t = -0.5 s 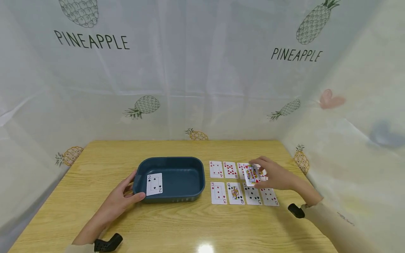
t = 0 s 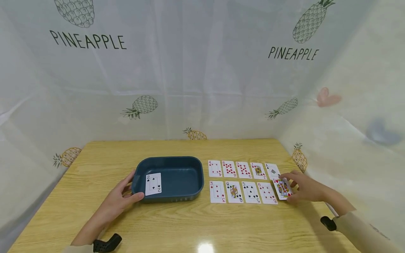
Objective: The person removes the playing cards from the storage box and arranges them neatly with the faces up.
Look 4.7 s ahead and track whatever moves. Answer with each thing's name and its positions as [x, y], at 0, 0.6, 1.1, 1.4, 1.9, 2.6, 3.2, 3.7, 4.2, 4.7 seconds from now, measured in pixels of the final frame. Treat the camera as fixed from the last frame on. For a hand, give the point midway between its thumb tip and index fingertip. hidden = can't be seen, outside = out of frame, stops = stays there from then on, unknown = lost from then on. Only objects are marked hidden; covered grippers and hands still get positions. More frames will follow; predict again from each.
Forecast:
two of spades playing card: [153, 184] [153, 184] [153, 184] [153, 184] [153, 184] [153, 184] [153, 184] [153, 183] [157, 180] [186, 166]
right hand: [285, 190] [286, 197] [286, 197] [281, 192] [211, 170] [152, 181] [151, 184] [151, 184] [156, 182] [186, 167]

